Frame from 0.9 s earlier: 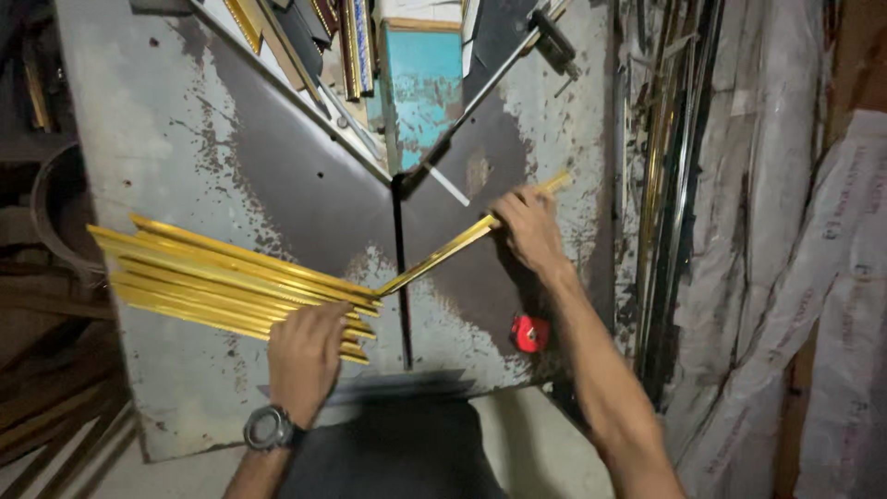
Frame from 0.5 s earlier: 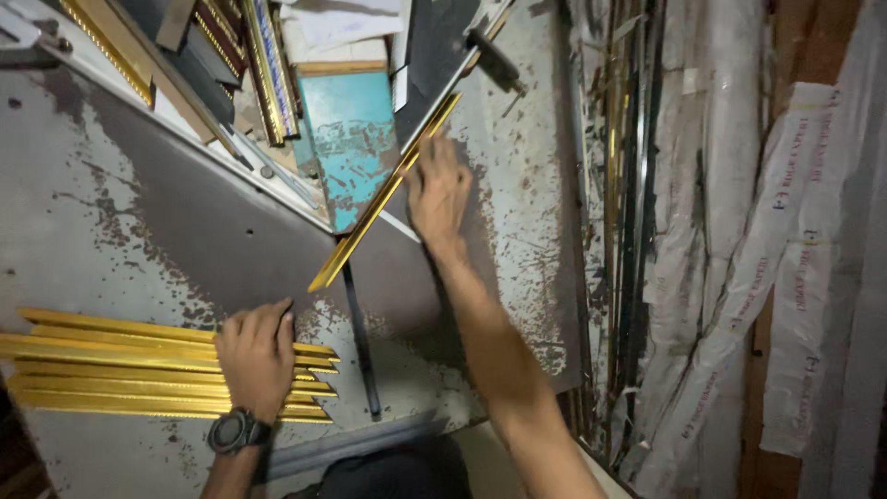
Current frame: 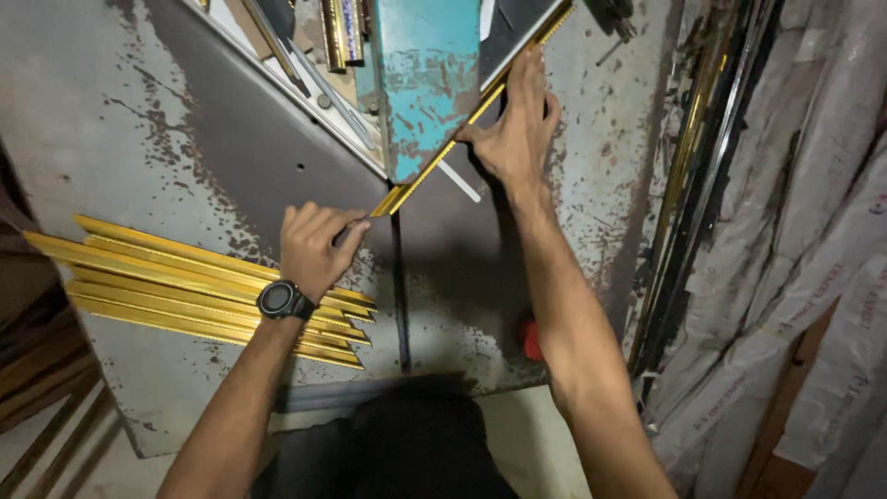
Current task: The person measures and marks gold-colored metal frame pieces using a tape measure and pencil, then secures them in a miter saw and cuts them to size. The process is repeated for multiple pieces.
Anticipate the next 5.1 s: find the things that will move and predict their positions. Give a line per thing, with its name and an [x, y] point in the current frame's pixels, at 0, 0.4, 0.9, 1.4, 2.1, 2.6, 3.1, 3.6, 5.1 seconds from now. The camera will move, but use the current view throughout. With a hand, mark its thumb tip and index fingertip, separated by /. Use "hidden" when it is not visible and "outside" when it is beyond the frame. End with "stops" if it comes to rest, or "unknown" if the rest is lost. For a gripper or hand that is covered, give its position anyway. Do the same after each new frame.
gold frame strip: [471, 115] [472, 114] [468, 106] [514, 169] [654, 247] hidden hidden hidden hidden
gold frame strip with mitered ends: hidden hidden hidden hidden hidden hidden [263, 489] outside [185, 411]
red tape measure: [532, 340] [532, 340] [532, 340] [532, 340] [547, 326] [436, 490] [483, 471] outside outside
left hand: [366, 225]/[361, 217] [366, 220]/[364, 218] [365, 210]/[360, 209] [282, 206]/[284, 206] [262, 339]/[247, 324] [402, 399]/[397, 364] [188, 443]/[209, 393] outside outside
right hand: [451, 132]/[524, 47] [456, 132]/[512, 55] [443, 119]/[508, 46] [541, 149]/[536, 116] [500, 339]/[531, 292] [424, 424]/[440, 389] [448, 425]/[466, 393] outside outside

